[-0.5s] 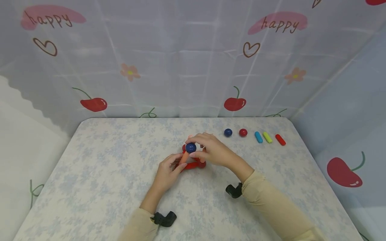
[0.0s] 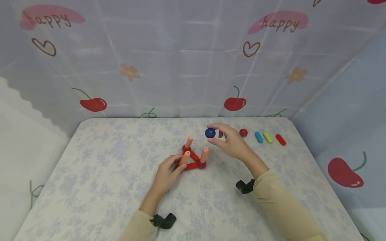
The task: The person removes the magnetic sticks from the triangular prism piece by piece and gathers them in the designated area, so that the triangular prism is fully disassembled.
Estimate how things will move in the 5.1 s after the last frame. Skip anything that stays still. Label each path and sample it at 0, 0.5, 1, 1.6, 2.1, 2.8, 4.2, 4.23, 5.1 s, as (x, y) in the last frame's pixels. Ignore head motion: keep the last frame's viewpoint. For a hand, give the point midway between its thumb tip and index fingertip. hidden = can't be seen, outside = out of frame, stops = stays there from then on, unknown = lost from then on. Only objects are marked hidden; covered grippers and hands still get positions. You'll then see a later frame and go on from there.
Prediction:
dark blue magnetic ball: (210, 133) (230, 138) (231, 143) stops
left hand: (188, 161) (186, 164) (184, 163) (184, 163) (184, 163) (184, 164) (182, 168) stops
right hand: (209, 134) (229, 138) (230, 143) (231, 143) (231, 141) (214, 138) (186, 156) (187, 156) (188, 159)

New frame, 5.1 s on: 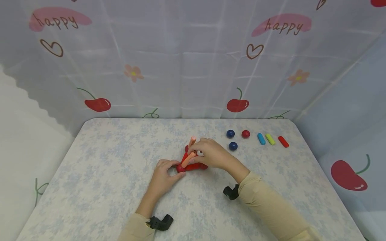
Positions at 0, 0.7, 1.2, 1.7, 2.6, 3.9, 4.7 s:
long peach magnetic stick: (189, 159) (195, 146) (209, 137) (242, 139) (270, 153) (266, 159) hidden
left hand: (185, 169) (185, 169) (185, 169) (185, 169) (185, 169) (185, 169) (194, 167)
right hand: (190, 160) (199, 145) (214, 139) (245, 141) (272, 153) (270, 165) (245, 153)

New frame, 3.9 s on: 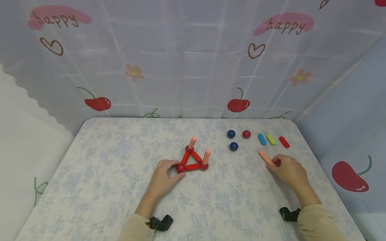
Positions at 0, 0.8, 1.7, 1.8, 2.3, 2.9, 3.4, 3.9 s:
long peach magnetic stick: (207, 157) (207, 157) (207, 157) (208, 157) (218, 160) stops
left hand: (185, 169) (194, 168) (197, 167) (197, 167) (198, 167) (200, 166) (200, 167) (202, 163)
right hand: (271, 166) (245, 153) (206, 157) (208, 157) (222, 160) stops

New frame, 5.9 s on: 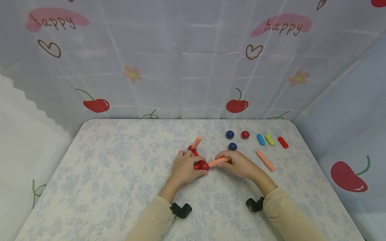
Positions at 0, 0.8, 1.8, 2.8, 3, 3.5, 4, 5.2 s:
long peach magnetic stick: (219, 161) (219, 162) (275, 151) (282, 158) (281, 159) (280, 160) hidden (281, 163)
left hand: (208, 166) (209, 167) (208, 167) (208, 168) (208, 168) (208, 168) (205, 165) (190, 154)
right hand: (218, 163) (218, 165) (274, 150) (282, 160) (283, 161) (283, 161) (276, 153) (211, 140)

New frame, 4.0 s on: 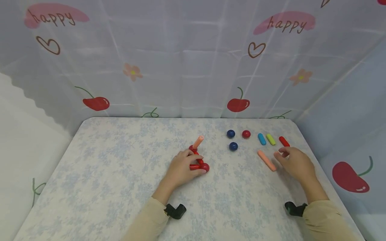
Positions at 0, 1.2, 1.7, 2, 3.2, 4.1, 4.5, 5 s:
long peach magnetic stick: (198, 142) (198, 142) (198, 142) (201, 142) (205, 144) (206, 145) stops
left hand: (206, 165) (191, 154) (194, 148) (194, 149) (195, 147) (196, 148) stops
right hand: (278, 153) (212, 139) (200, 139) (204, 139) (209, 145) (211, 146) stops

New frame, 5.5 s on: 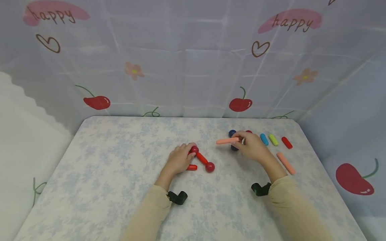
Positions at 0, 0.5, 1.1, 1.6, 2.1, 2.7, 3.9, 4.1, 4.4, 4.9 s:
long peach magnetic stick: (228, 141) (273, 150) (302, 161) (300, 165) stops
red magnetic stick-and-ball triangle: (197, 160) (197, 160) (197, 160) (197, 161) (197, 161) (197, 162) (194, 167) stops
left hand: (198, 151) (198, 150) (197, 150) (197, 150) (197, 150) (201, 156) (200, 160) stops
right hand: (233, 142) (278, 150) (308, 163) (306, 170) (305, 167) (301, 163) (240, 152) (228, 153) (216, 157) (210, 162)

